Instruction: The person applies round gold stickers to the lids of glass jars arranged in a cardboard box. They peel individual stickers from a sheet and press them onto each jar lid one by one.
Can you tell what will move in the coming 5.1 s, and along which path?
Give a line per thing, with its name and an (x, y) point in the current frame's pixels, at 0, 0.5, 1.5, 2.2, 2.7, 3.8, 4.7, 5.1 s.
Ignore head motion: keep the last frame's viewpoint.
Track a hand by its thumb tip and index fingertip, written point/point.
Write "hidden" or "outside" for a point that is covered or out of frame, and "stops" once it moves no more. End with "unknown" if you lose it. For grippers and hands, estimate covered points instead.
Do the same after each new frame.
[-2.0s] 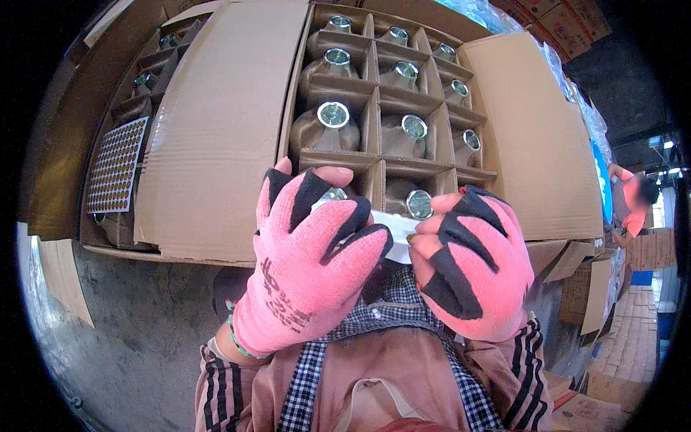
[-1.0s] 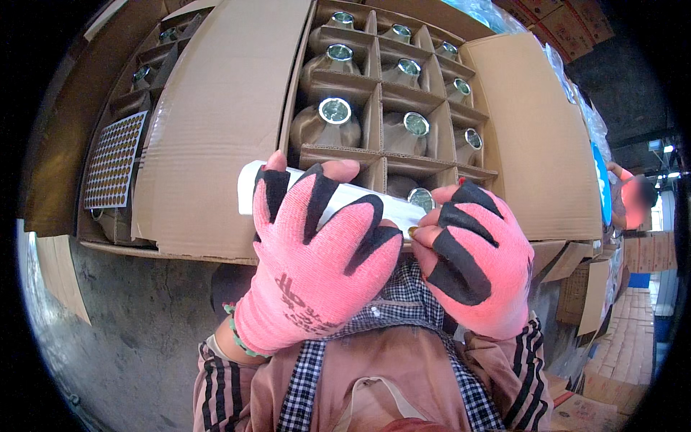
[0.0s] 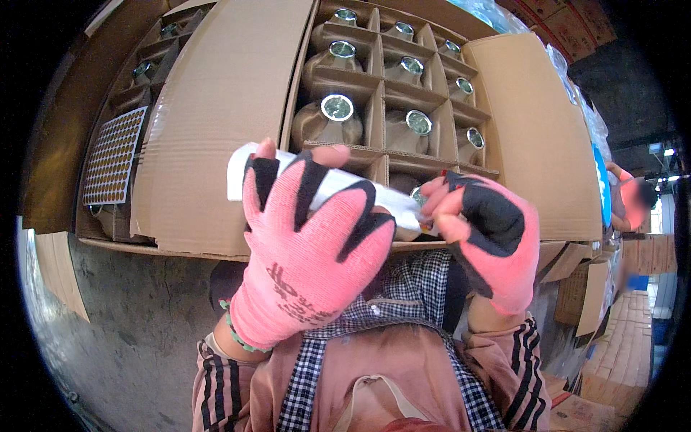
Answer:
white backing sheet with a row of gold stickers: (329, 189) (263, 123) (259, 119) (402, 257) (400, 247) (402, 243) (360, 228) (203, 153)
round gold sticker: hidden hidden hidden (417, 231) (421, 253) (433, 255) hidden hidden
left hand: (354, 233)/(364, 230) (162, 150)/(154, 123) (163, 147)/(156, 122) (371, 248)/(380, 217) (369, 257)/(375, 230) (380, 270)/(378, 259) (316, 212)/(293, 186) (119, 170)/(124, 154)
right hand: (439, 223)/(443, 217) (333, 233)/(323, 220) (388, 210)/(367, 189) (408, 253)/(414, 222) (415, 255)/(417, 238) (425, 263)/(427, 247) (462, 213)/(469, 195) (318, 120)/(321, 104)

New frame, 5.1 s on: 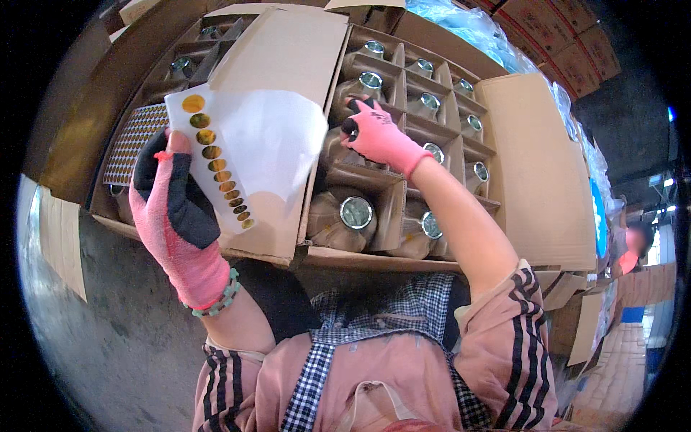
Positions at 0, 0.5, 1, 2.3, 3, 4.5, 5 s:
white backing sheet with a row of gold stickers: (257, 151) (269, 156) (420, 224) (434, 240) (422, 250) (409, 257) (386, 256)
left hand: (173, 147)/(176, 134) (181, 150)/(181, 135) (393, 227)/(389, 172) (391, 213)/(381, 200) (386, 228)/(382, 202) (366, 203)/(362, 182) (349, 211)/(343, 195)
right hand: (344, 143)/(348, 129) (337, 127)/(341, 116) (464, 190)/(470, 179) (485, 227)/(493, 212) (487, 240)/(496, 219) (461, 244)/(467, 229) (452, 241)/(454, 236)

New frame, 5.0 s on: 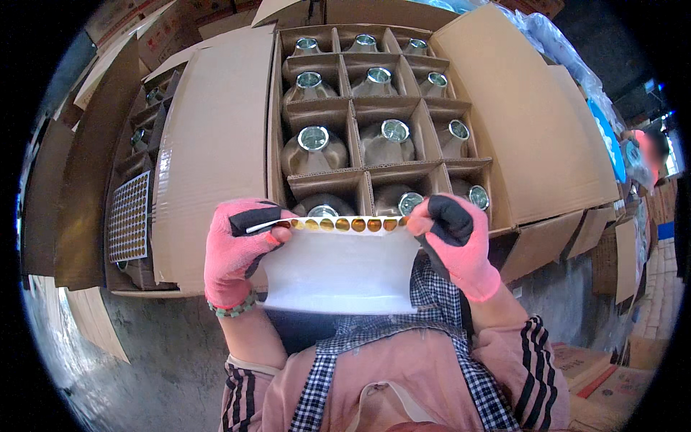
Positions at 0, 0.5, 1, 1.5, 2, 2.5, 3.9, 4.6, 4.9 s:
round gold sticker: hidden (385, 249) hidden hidden hidden hidden hidden (370, 149) (370, 149)
left hand: (292, 231)/(286, 216) (292, 217)/(287, 202) (302, 223)/(300, 209) (288, 229)/(291, 212) (286, 230)/(290, 211) (303, 237)/(302, 218) (296, 225)/(296, 208) stops
right hand: (413, 227)/(414, 220) (383, 255)/(389, 214) (397, 225)/(410, 221) (408, 242)/(420, 221) (414, 245)/(417, 246) (398, 145)/(398, 131) (405, 227)/(413, 210) (411, 228)/(407, 218) (400, 237)/(406, 218)

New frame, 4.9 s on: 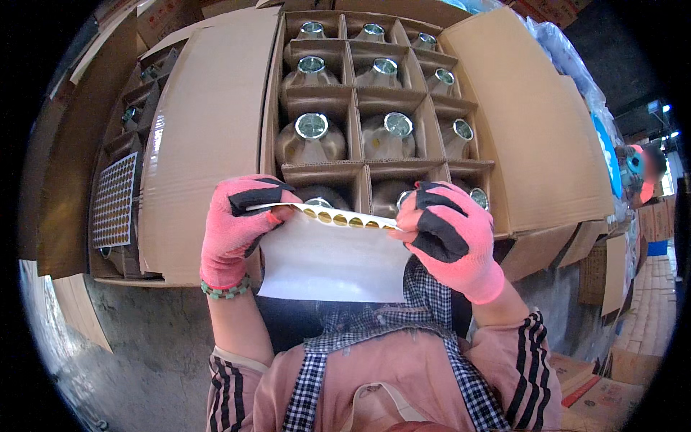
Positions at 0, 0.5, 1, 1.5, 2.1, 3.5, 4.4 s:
white backing sheet with a row of gold stickers: (335, 255) (336, 269) (341, 252) (331, 275) stops
round gold sticker: hidden (390, 239) (389, 245) (384, 260) (381, 267) (384, 258) (384, 254)
left hand: (290, 220)/(291, 201) (292, 227)/(292, 206) (291, 229)/(292, 206) (288, 235)/(291, 208) (285, 239)/(289, 211) (289, 239)/(291, 211) (289, 231)/(290, 206)
right hand: (400, 239)/(409, 221) (402, 257)/(401, 252) (397, 253)/(414, 246) (392, 278)/(398, 268) (386, 283)/(395, 276) (397, 269)/(398, 277) (410, 269)/(409, 279)

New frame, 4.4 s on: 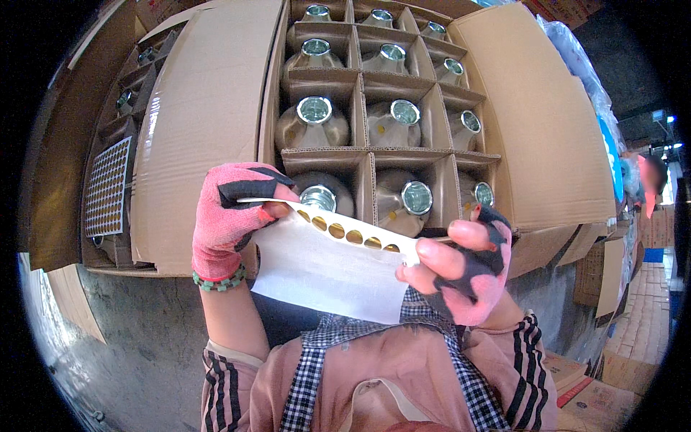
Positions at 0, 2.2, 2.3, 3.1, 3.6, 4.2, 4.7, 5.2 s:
white backing sheet with a row of gold stickers: (333, 265) (374, 222) (374, 227) (397, 259) (371, 246) (328, 156) (344, 141) (356, 135)
round gold sticker: hidden hidden hidden hidden (383, 203) (339, 123) (373, 108) (371, 98)
round gold sticker: hidden hidden hidden hidden (368, 205) (329, 122) (359, 108) (359, 97)
left hand: (287, 221)/(289, 194) (319, 211)/(318, 194) (319, 210)/(316, 194) (335, 221)/(332, 201) (300, 208)/(292, 196) (285, 112)/(285, 109) (299, 111)/(299, 102) (312, 103)/(310, 93)
right hand: (417, 265)/(416, 276) (439, 217)/(450, 205) (439, 217)/(451, 203) (459, 231)/(466, 219) (520, 76)/(518, 60) (432, 71)/(423, 64) (395, 94)/(403, 79) (396, 104)/(398, 89)

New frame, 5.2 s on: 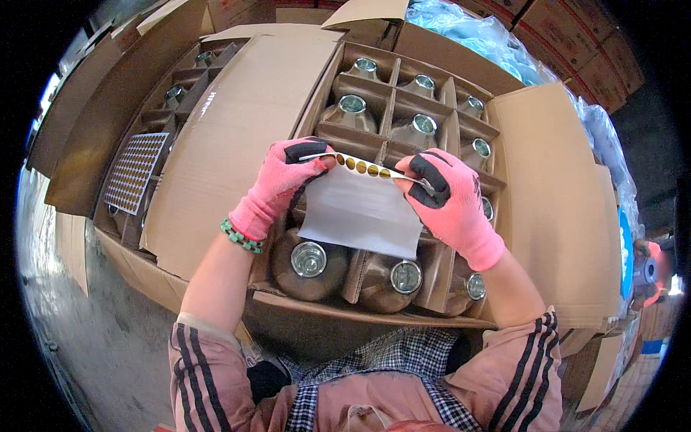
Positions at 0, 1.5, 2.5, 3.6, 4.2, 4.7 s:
white backing sheet with a row of gold stickers: (362, 205) (349, 237) (367, 202) (364, 202) (374, 207) (366, 243)
round gold sticker: (374, 170) (383, 219) (392, 165) (390, 166) hidden hidden
left hand: (331, 164)/(333, 152) (345, 187)/(345, 183) (341, 168)/(344, 157) (340, 166)/(343, 154) (351, 182)/(352, 173) (357, 207)/(358, 198)
right hand: (404, 185)/(409, 171) (406, 130)/(399, 118) (401, 172)/(408, 162) (415, 185)/(407, 167) (369, 89)/(367, 82) (337, 113)/(338, 106)

